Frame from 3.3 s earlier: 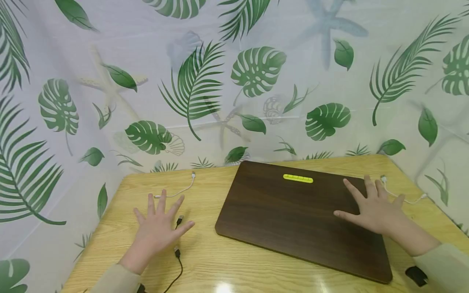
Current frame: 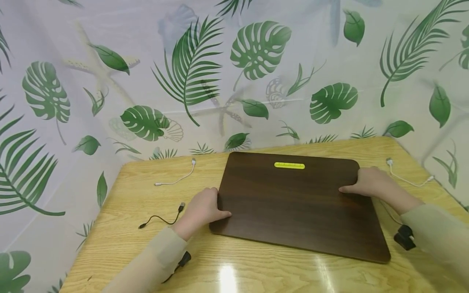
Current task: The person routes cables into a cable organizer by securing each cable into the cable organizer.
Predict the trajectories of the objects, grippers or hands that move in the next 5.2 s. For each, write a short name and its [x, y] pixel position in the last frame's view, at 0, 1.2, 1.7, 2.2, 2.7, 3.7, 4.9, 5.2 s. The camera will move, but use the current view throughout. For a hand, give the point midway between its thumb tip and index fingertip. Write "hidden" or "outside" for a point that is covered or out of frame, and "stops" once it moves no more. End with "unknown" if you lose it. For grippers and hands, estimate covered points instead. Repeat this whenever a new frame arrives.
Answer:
dark wooden board with yellow cable organizer: [295, 201] [272, 199] [267, 198] [260, 199] stops
left hand: [233, 203] [214, 217] [209, 219] [205, 218] [204, 217] [183, 217] [176, 246] [171, 253]
right hand: [348, 185] [323, 174] [315, 171] [311, 171] [311, 171] [268, 173] [223, 215] [218, 223]

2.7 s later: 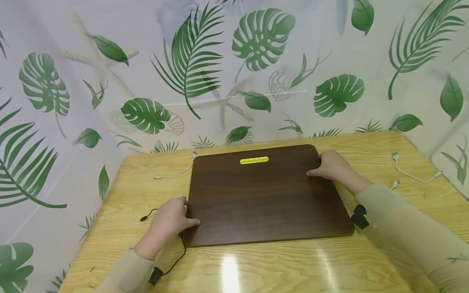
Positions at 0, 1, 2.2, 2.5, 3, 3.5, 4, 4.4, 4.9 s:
left hand: [205, 211] [184, 210] [177, 238] [172, 245] [170, 254] [169, 262] stops
right hand: [314, 166] [270, 167] [224, 209] [218, 217] [207, 224] [196, 227] [196, 232] [198, 232] [195, 229]

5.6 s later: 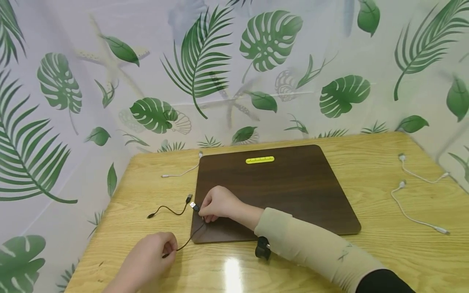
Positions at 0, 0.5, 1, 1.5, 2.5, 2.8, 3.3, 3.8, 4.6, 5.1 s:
black USB cable: [192, 236] [200, 227] [209, 216] [218, 205] [231, 187] [234, 182] [237, 179] [237, 177] stops
left hand: [189, 244] [197, 237] [207, 225] [214, 212] [227, 195] [229, 191] [233, 187] [233, 183] stops
right hand: [211, 210] [217, 202] [227, 193] [238, 183] [251, 169] [253, 166] [256, 164] [257, 162] stops

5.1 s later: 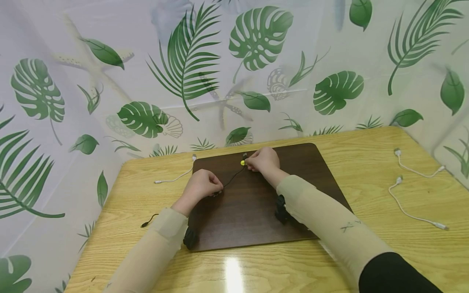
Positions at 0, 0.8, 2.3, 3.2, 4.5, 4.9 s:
left hand: [230, 184] [231, 186] [232, 185] [220, 184] [185, 197] [177, 198]
right hand: [253, 161] [252, 160] [255, 160] [245, 161] [213, 189] [205, 199]

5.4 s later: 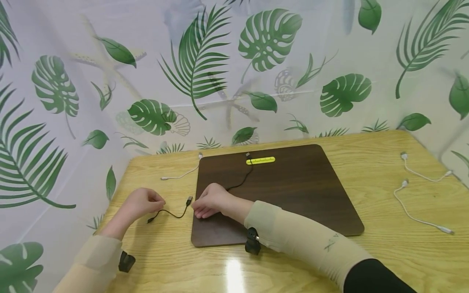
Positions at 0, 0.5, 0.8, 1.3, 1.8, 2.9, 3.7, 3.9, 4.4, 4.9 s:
black USB cable: [172, 214] [172, 217] [173, 219] [178, 220] [184, 220] [187, 217] [196, 209] [200, 206] [209, 199] [219, 194]
left hand: [177, 200] [178, 207] [180, 212] [183, 217] [187, 219] [189, 219] [199, 212] [202, 211] [210, 205] [218, 200]
right hand: [204, 203] [201, 203] [202, 205] [201, 208] [202, 208] [202, 201] [210, 191] [213, 189] [223, 182] [231, 178]

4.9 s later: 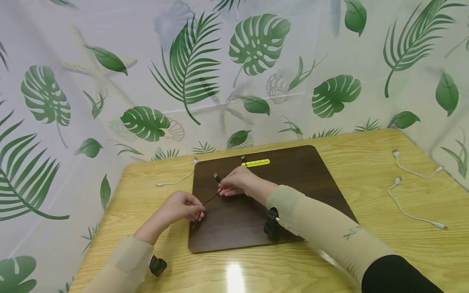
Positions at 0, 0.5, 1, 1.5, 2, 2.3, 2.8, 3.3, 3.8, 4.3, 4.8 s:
black USB cable: [210, 199] [217, 196] [223, 193] [232, 190] [238, 187] [240, 184] [244, 180] stops
left hand: [214, 205] [220, 201] [226, 197] [234, 195] [239, 193] [242, 192] [245, 188] [247, 186] stops
right hand: [227, 182] [234, 179] [240, 176] [248, 173] [252, 171] [255, 169] [258, 165] stops

